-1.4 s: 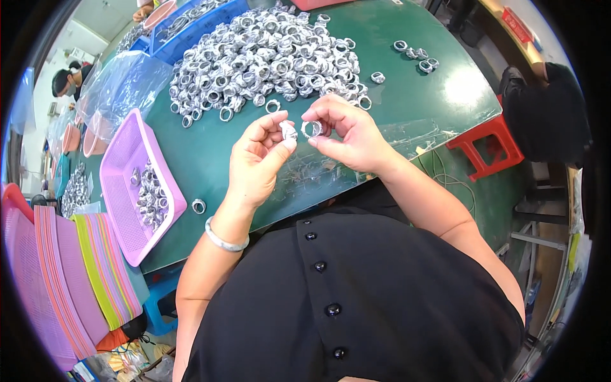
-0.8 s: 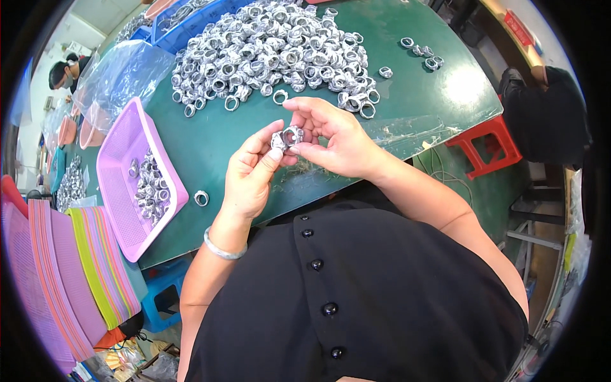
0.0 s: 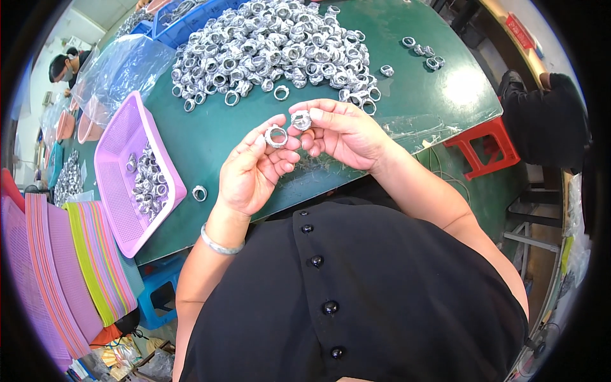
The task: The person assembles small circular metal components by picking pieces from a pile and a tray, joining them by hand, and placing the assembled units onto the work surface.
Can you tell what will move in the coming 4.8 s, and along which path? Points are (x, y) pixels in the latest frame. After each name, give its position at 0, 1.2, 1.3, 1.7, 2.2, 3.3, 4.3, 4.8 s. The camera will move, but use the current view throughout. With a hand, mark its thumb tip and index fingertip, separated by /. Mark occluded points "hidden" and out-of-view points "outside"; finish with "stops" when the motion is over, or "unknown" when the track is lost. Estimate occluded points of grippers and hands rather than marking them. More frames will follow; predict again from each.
silver metal ring: (282, 93) (282, 93) (282, 93) (280, 93) (281, 124) (275, 138) (271, 156) (277, 166)
silver metal ring: hidden hidden hidden (329, 83) (311, 115) (298, 137) (300, 130) (287, 143)
left hand: (258, 133)/(281, 119) (182, 129)/(167, 111) (239, 120)/(225, 102) (284, 101)/(272, 92) (284, 136)/(279, 112) (261, 140)/(275, 121) (260, 139)/(278, 136) (273, 141)/(287, 145)

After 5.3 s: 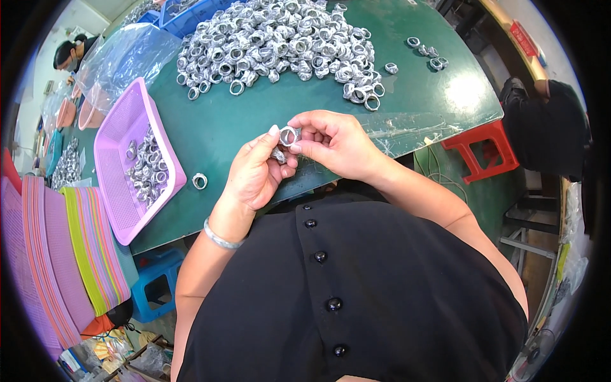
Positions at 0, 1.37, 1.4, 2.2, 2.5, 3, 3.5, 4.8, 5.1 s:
silver metal ring: hidden hidden hidden (301, 128) (291, 137) (284, 134) (282, 133) (285, 134) (285, 138)
silver metal ring: hidden (356, 94) (356, 94) (320, 119) (309, 127) stops
left hand: (271, 126)/(292, 136) (334, 103)/(324, 94) (339, 100)/(330, 92) (303, 140)/(302, 111) (293, 150)/(292, 119) (282, 142)/(285, 116) (277, 141)/(283, 116) (268, 127)/(290, 135) (270, 129)/(292, 137)
right hand: (298, 145)/(291, 129) (359, 99)/(365, 90) (361, 99)/(365, 90) (329, 114)/(324, 109) (317, 121)/(313, 117) (315, 124)/(305, 117) (315, 122)/(306, 115) (321, 109)/(308, 136) (310, 121)/(302, 140)

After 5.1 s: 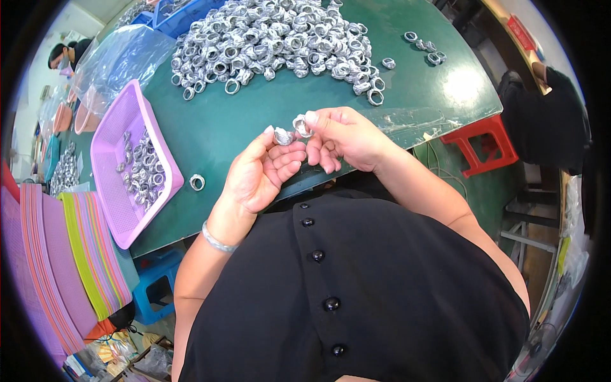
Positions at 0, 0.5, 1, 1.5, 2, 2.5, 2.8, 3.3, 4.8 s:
silver metal ring: (283, 137) (147, 129) hidden hidden hidden hidden hidden hidden hidden
silver metal ring: (303, 125) (154, 130) hidden hidden hidden hidden hidden hidden hidden
silver metal ring: hidden hidden hidden (328, 83) (290, 121) (282, 134) (282, 129) (272, 129) hidden
silver metal ring: hidden hidden (362, 88) (359, 96) (327, 104) (312, 119) (313, 120) (308, 124) (284, 152)
left hand: (267, 128)/(289, 135) (135, 132)/(142, 116) (281, 103)/(277, 79) (329, 88)/(324, 85) (284, 106)/(298, 109) (269, 118)/(287, 118) (267, 121)/(288, 115) (256, 118)/(282, 121) (269, 126)/(288, 128)
right hand: (307, 118)/(299, 138) (320, 121)/(319, 100) (363, 95)/(361, 83) (365, 101)/(364, 92) (333, 117)/(334, 105) (317, 131)/(314, 104) (317, 131)/(315, 110) (313, 138)/(309, 114) (293, 149)/(288, 130)

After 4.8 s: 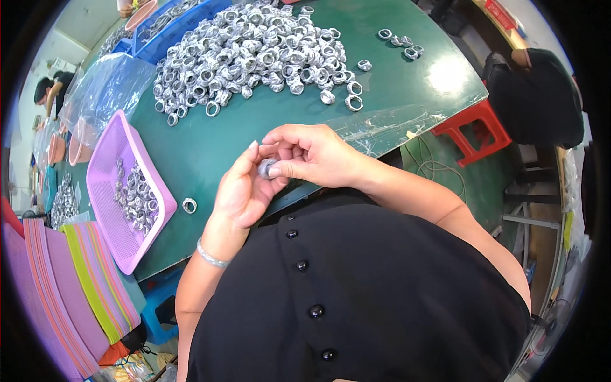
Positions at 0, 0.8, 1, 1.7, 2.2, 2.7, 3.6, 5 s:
silver metal ring: hidden hidden (300, 91) (271, 145) (268, 154) (268, 156) (265, 159) (266, 162)
silver metal ring: (327, 96) (328, 100) (328, 101) (294, 132) (286, 145) (281, 149) (285, 147) (286, 145)
left hand: (252, 145)/(270, 145) (296, 97)/(286, 87) (298, 93)/(289, 92) (269, 154)/(269, 131) (275, 165)/(255, 131) (275, 168)/(250, 130) (274, 170)/(246, 130) (274, 168)/(251, 135)
right hand: (276, 166)/(270, 147) (324, 101)/(333, 100) (332, 108)/(335, 105) (308, 134)/(287, 120) (299, 149)/(283, 127) (293, 155)/(280, 139) (294, 158)/(281, 126) (300, 135)/(279, 134)

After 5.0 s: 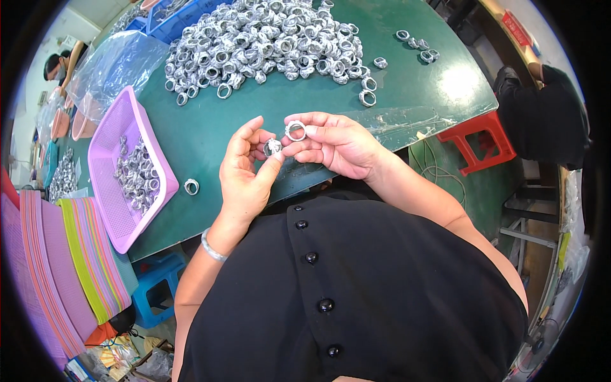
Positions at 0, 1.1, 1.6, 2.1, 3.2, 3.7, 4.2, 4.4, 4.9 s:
silver metal ring: (296, 131) (294, 142) (293, 145) (293, 146) (294, 145) (291, 149) (290, 147) (289, 145) (280, 150)
left hand: (281, 155)/(260, 120) (284, 157)/(267, 124) (284, 158)/(268, 125) (282, 159)/(263, 126) (286, 163)/(269, 126) (284, 165)/(265, 124) (283, 162)/(265, 124) (281, 161)/(273, 132) (281, 158)/(276, 138)
right hand: (310, 124)/(289, 121) (296, 152)/(290, 135) (294, 159)/(291, 129) (297, 161)/(290, 120) (301, 153)/(288, 117) (301, 150)/(291, 113) (303, 149)/(292, 109) (297, 153)/(292, 103) (296, 152)/(289, 142)

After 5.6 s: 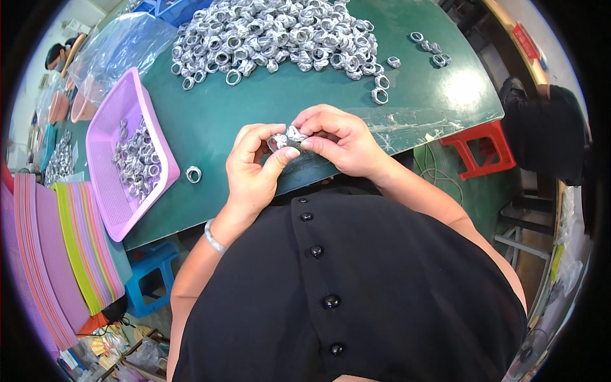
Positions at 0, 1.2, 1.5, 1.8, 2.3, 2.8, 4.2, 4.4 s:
silver metal ring: (277, 142) (271, 139) (261, 144) hidden hidden hidden hidden hidden
silver metal ring: (297, 134) (295, 143) (267, 144) hidden hidden hidden hidden hidden
silver metal ring: (380, 95) (380, 95) (380, 95) (380, 95) (358, 106) (339, 111) (291, 135) (286, 144)
silver metal ring: (382, 82) (382, 82) (382, 82) (384, 81) (360, 86) (360, 92) (312, 121) (310, 121)
left hand: (294, 151)/(283, 130) (251, 119)/(283, 138) (251, 127)/(266, 124) (104, 127)/(97, 118) (349, 125)/(340, 95) (345, 110)/(343, 105) (283, 136)/(289, 116) (282, 133)/(293, 120)
right hand: (304, 143)/(304, 136) (302, 136)/(300, 141) (301, 144)/(297, 132) (384, 86)/(383, 74) (364, 115)/(361, 98) (363, 102)/(357, 83) (322, 121)/(308, 108) (312, 129)/(302, 104)

